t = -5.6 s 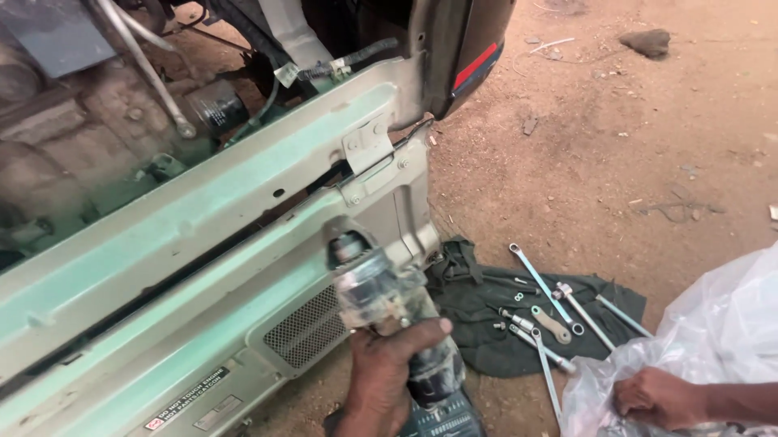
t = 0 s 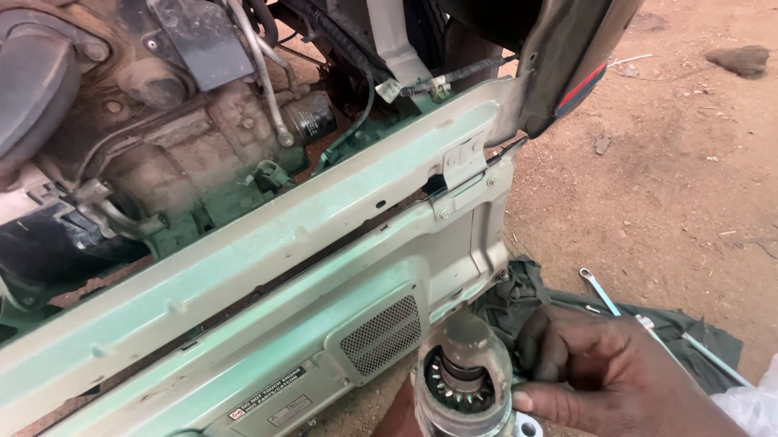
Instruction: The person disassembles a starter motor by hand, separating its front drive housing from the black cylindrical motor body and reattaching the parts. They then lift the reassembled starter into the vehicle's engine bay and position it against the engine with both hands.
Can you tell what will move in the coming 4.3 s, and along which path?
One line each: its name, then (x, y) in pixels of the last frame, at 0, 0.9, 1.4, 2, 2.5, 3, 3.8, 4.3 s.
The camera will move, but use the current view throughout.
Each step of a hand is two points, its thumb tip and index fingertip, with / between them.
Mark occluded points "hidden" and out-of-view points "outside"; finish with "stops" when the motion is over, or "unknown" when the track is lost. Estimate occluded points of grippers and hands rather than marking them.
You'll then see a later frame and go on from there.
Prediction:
starter motor: hidden hidden hidden hidden (475, 347) (439, 356) (453, 341) (509, 419)
right hand: (540, 396)/(561, 389) (538, 399)/(556, 393) (538, 400)/(543, 392) (529, 397)/(520, 376) (541, 363)/(534, 358) (638, 349)/(652, 350) outside (630, 375)/(626, 365)

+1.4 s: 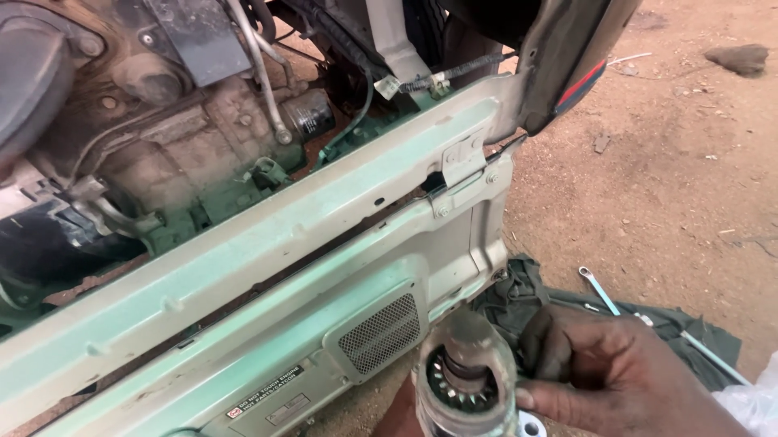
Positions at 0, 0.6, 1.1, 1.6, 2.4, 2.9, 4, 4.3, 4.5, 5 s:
starter motor: hidden hidden (478, 344) (443, 354) (457, 338) (514, 415) (516, 431) (530, 412) (531, 408) (531, 389)
right hand: (542, 397)/(547, 389) (533, 394)/(524, 373) (544, 360)/(537, 355) (641, 347)/(654, 348) outside (632, 374)/(628, 364) (524, 394)/(510, 379) (530, 365)/(531, 356) (529, 357)/(540, 346) (526, 345)/(498, 320)

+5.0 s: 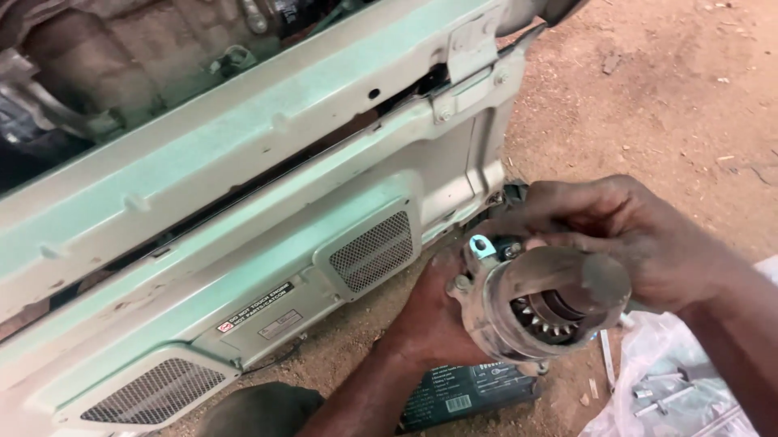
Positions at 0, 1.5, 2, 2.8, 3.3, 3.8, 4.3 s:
starter motor: (535, 301) (537, 289) (538, 291) (541, 296) (544, 290) (543, 293) (554, 299)
left hand: (533, 363)/(525, 253) (549, 343)/(519, 233) (546, 345)/(502, 228) (555, 346)/(520, 238) (557, 349)/(531, 242) (549, 351)/(515, 229) (553, 349)/(526, 229)
right hand: (534, 256)/(506, 229) (540, 240)/(543, 252) (543, 245)/(547, 251) (531, 244)/(526, 243) (536, 241)/(544, 253) (540, 246)/(526, 236) (534, 250)/(532, 250)

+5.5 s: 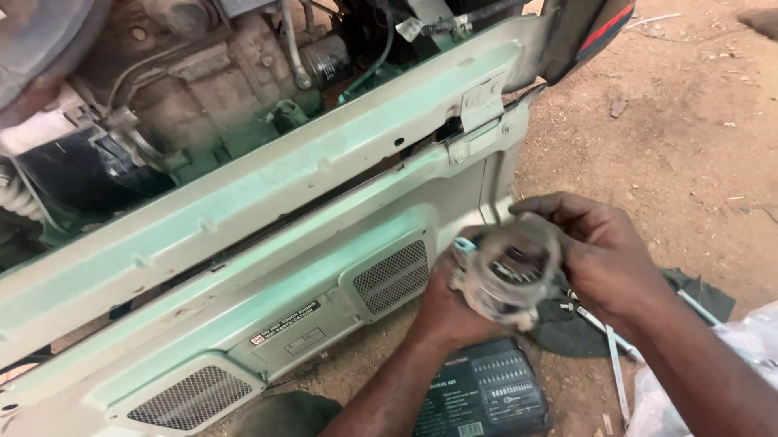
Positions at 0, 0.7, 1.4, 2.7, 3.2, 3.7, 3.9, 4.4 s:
starter motor: (504, 273) (544, 313) (469, 253) (440, 240) (442, 248) (456, 255) (470, 270) (484, 289)
black-handled socket driver: hidden hidden hidden hidden hidden (724, 275) (610, 290) (608, 289)
left hand: (535, 327)/(502, 246) (537, 355)/(515, 256) (517, 292)/(495, 255) (477, 267)/(437, 192) (419, 245)/(410, 199) (436, 249)/(424, 205) (467, 267)/(447, 212) (480, 281)/(465, 232)
right hand: (526, 238)/(511, 223) (524, 273)/(522, 277) (542, 251)/(536, 277) (513, 297)/(510, 259) unknown

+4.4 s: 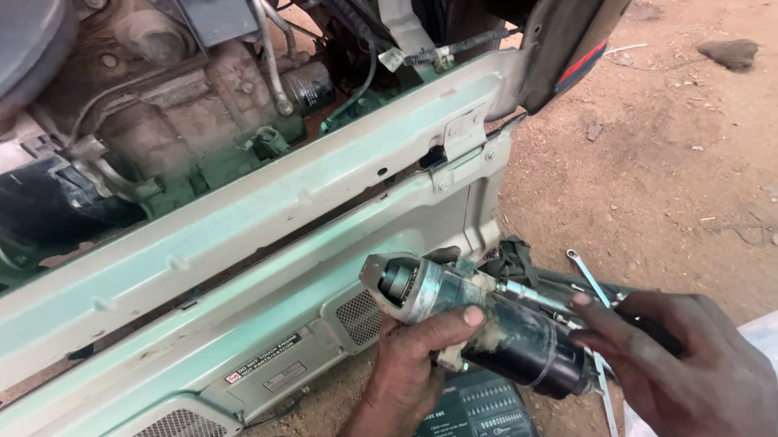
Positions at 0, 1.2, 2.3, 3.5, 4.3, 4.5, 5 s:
black-handled socket driver: (596, 318) (577, 334) (589, 342) (587, 379) (583, 347) (582, 347) (589, 340)
left hand: (473, 318)/(455, 263) (468, 321)/(461, 274) (472, 324)/(470, 287) (486, 344)/(480, 276) (479, 329)/(459, 281) (483, 338)/(468, 287) (481, 326)/(460, 280)
right hand: (596, 356)/(586, 303) (604, 351)/(610, 315) (601, 361)/(609, 341) (627, 348)/(635, 352) (610, 351)/(610, 364) (602, 342)/(606, 350) (595, 356)/(606, 347)

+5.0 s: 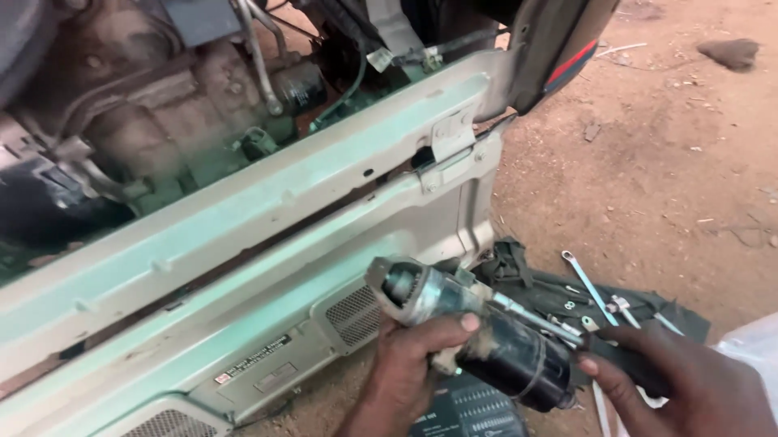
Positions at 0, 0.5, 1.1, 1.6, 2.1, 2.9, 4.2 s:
starter motor: (472, 330) (484, 338) (486, 340) (473, 331) (462, 327) (462, 334) (474, 333)
black-handled socket driver: (586, 344) (587, 360) (582, 345) (576, 333) (554, 315) (555, 323) (583, 331)
steel sliding T-bar: (710, 374) (710, 374) (710, 374) (710, 374) (738, 374) (692, 333) (628, 324)
left hand: (470, 331)/(452, 282) (470, 329)/(474, 283) (449, 314)/(460, 296) (424, 305)/(448, 284) (408, 300)/(419, 278) (411, 295)/(423, 290) (459, 320)/(459, 284)
right hand: (591, 360)/(603, 351) (602, 345)/(598, 383) (668, 392)/(657, 371) (698, 393)/(698, 381) (709, 375)/(709, 358) (687, 374)/(672, 356) (645, 339)/(632, 376)

